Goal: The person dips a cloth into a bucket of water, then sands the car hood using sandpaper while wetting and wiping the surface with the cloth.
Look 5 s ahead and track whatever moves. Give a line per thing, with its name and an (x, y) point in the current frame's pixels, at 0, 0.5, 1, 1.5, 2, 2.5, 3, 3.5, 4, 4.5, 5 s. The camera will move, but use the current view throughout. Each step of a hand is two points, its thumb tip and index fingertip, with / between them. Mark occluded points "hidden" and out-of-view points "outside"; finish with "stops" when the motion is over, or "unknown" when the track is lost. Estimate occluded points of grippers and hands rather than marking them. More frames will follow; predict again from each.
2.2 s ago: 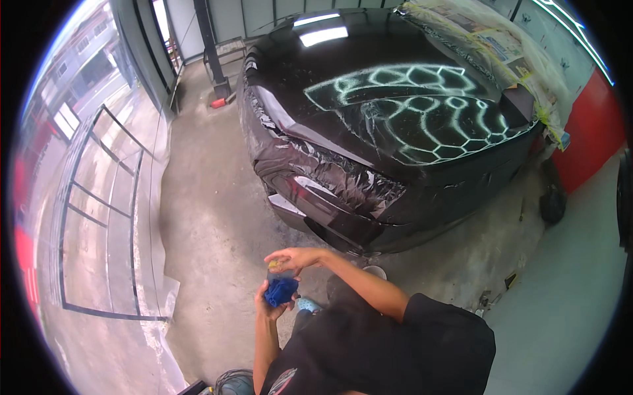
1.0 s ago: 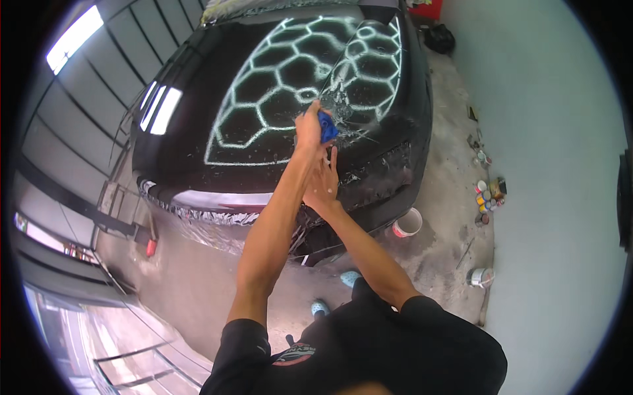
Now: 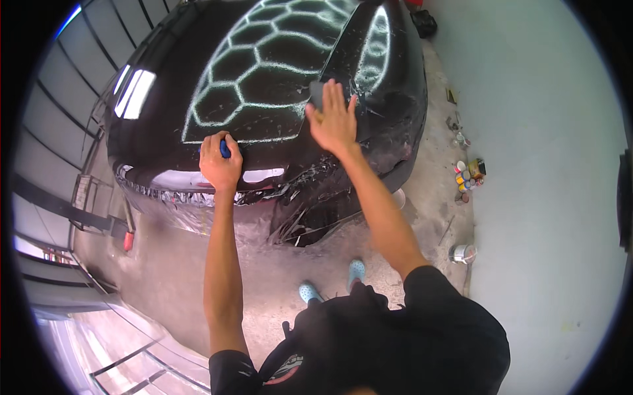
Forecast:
grey sandpaper with yellow pad: (321, 97) (321, 92) (294, 135) (312, 96) (324, 82) (300, 130) (297, 129) (329, 94) (346, 87) (326, 124) (339, 113)
right hand: (302, 111)/(325, 86) (299, 110)/(321, 88) (283, 140)/(302, 112) (299, 107)/(320, 84) (308, 97)/(325, 78) (291, 132)/(309, 106) (293, 134)/(310, 106) (316, 106)/(333, 86) (328, 97)/(348, 82) (319, 127)/(342, 107) (334, 118)/(353, 97)

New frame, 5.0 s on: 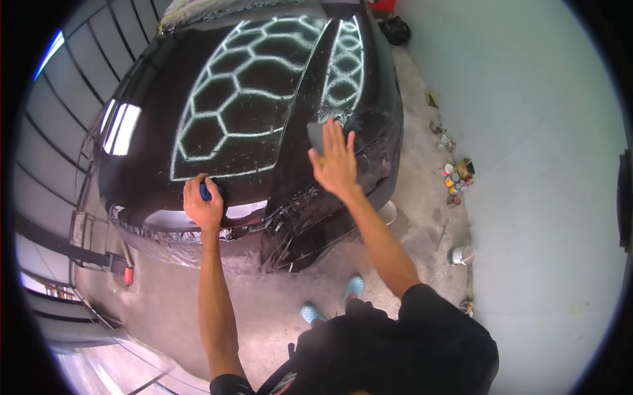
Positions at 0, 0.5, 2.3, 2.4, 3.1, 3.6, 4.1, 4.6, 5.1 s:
grey sandpaper with yellow pad: (318, 137) (369, 101) (279, 150) (280, 139) (280, 137) (280, 140) (306, 91) (306, 113) (296, 152)
right hand: (313, 143)/(331, 119) (353, 110)/(370, 96) (268, 166)/(285, 134) (273, 149)/(289, 120) (273, 141)/(289, 116) (274, 147)/(289, 120) (293, 104)/(309, 86) (291, 130)/(308, 108) (288, 158)/(305, 132)

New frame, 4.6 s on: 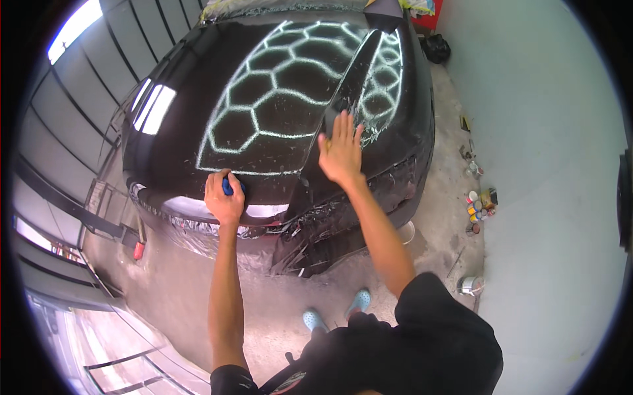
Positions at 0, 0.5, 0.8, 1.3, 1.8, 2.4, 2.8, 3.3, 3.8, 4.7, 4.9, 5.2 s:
grey sandpaper with yellow pad: (334, 124) (320, 163) (345, 129) (334, 152) (386, 115) (359, 156) (383, 147) (374, 155) (414, 128) (420, 126) (399, 132) (394, 146)
right hand: (318, 139)/(337, 119) (312, 167)/(332, 143) (329, 140)/(350, 123) (331, 159)/(349, 136) (371, 126)/(387, 111) (356, 155)/(377, 138) (373, 148)/(396, 136) (367, 154)/(389, 141) (399, 133)/(420, 128) (407, 127)/(425, 125) (388, 138)/(409, 127) (385, 143)/(409, 136)

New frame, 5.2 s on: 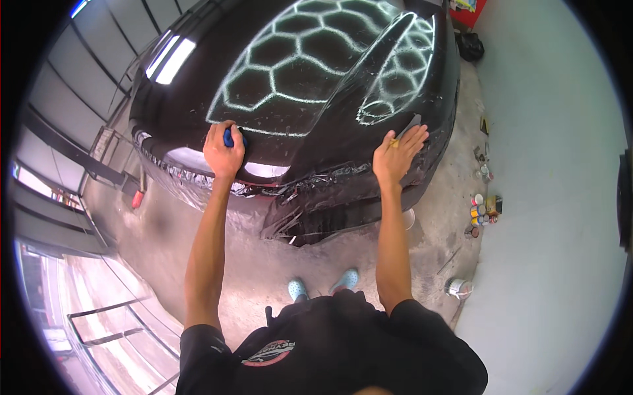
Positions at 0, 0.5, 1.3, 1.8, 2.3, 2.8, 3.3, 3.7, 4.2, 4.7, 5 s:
grey sandpaper with yellow pad: (410, 128) (433, 110) (436, 109) (445, 116) (431, 125) (449, 109) (439, 111) (436, 118) (403, 131) (387, 129) (417, 111)
right hand: (402, 123)/(429, 122) (416, 115)/(438, 110) (420, 108)/(443, 110) (428, 111)/(446, 115) (419, 119)/(441, 121) (433, 107)/(451, 111) (424, 112)/(443, 114) (422, 116)/(441, 120) (393, 129)/(418, 126) (379, 127)/(405, 118) (405, 112)/(426, 105)

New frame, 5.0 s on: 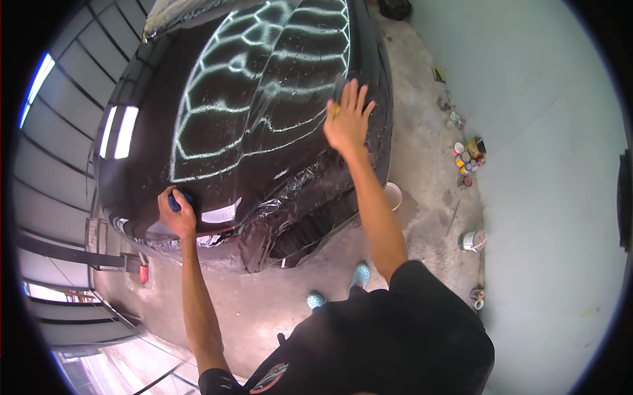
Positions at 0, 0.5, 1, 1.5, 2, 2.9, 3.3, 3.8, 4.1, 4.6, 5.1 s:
blue cloth: (177, 201) (176, 205) (178, 204) (180, 200) (179, 202) (177, 206) (179, 204) (178, 204) (181, 202) (239, 194) (284, 92)
grey sandpaper with yellow pad: (342, 96) (321, 120) (336, 85) (351, 84) (353, 104) (314, 125) (298, 131) (285, 127) (263, 154) (344, 239) (377, 253)
left hand: (175, 188)/(174, 185) (174, 191)/(173, 188) (175, 190)/(173, 187) (177, 187)/(176, 184) (176, 187)/(175, 185) (175, 191)/(173, 188) (176, 189)/(175, 187) (177, 190)/(176, 188) (177, 189)/(176, 187) (245, 187)/(235, 176) (299, 85)/(279, 73)
right hand: (329, 102)/(350, 85) (312, 125)/(333, 103) (323, 99)/(342, 80) (335, 93)/(355, 78) (337, 112)/(359, 97) (309, 128)/(325, 104) (296, 134)/(309, 109) (281, 140)/(296, 114) (254, 168)/(267, 138) (342, 250)/(341, 246) (378, 256)/(379, 262)

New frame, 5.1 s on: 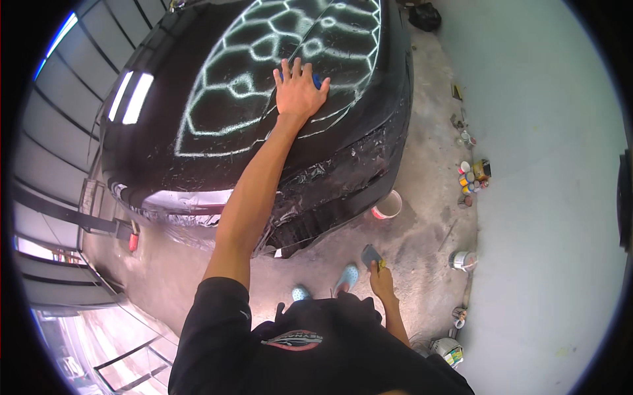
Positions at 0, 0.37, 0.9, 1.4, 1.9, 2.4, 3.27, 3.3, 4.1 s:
blue cloth: (310, 83) (357, 99) (277, 173) (282, 174) (350, 118) (413, 95) (445, 162) (445, 162) (427, 184)
grey sandpaper with yellow pad: (372, 257) (376, 260) (381, 298) (389, 316) (428, 259) (432, 214) (434, 161) (433, 162) (433, 197)
left hand: (326, 78)/(308, 63) (368, 93)/(351, 77) (290, 163)/(276, 145) (296, 166)/(280, 145) (364, 110)/(347, 92) (418, 99)/(417, 88) (437, 147)/(433, 159) (436, 150)/(430, 160) (422, 192)/(418, 188)
right hand: (373, 259)/(372, 266) (374, 259)/(378, 268) (380, 290)/(375, 295) (390, 308)/(382, 313) (431, 251)/(422, 256) (436, 209)/(425, 211) (435, 155)/(434, 164) (434, 156)/(433, 165) (418, 190)/(419, 191)

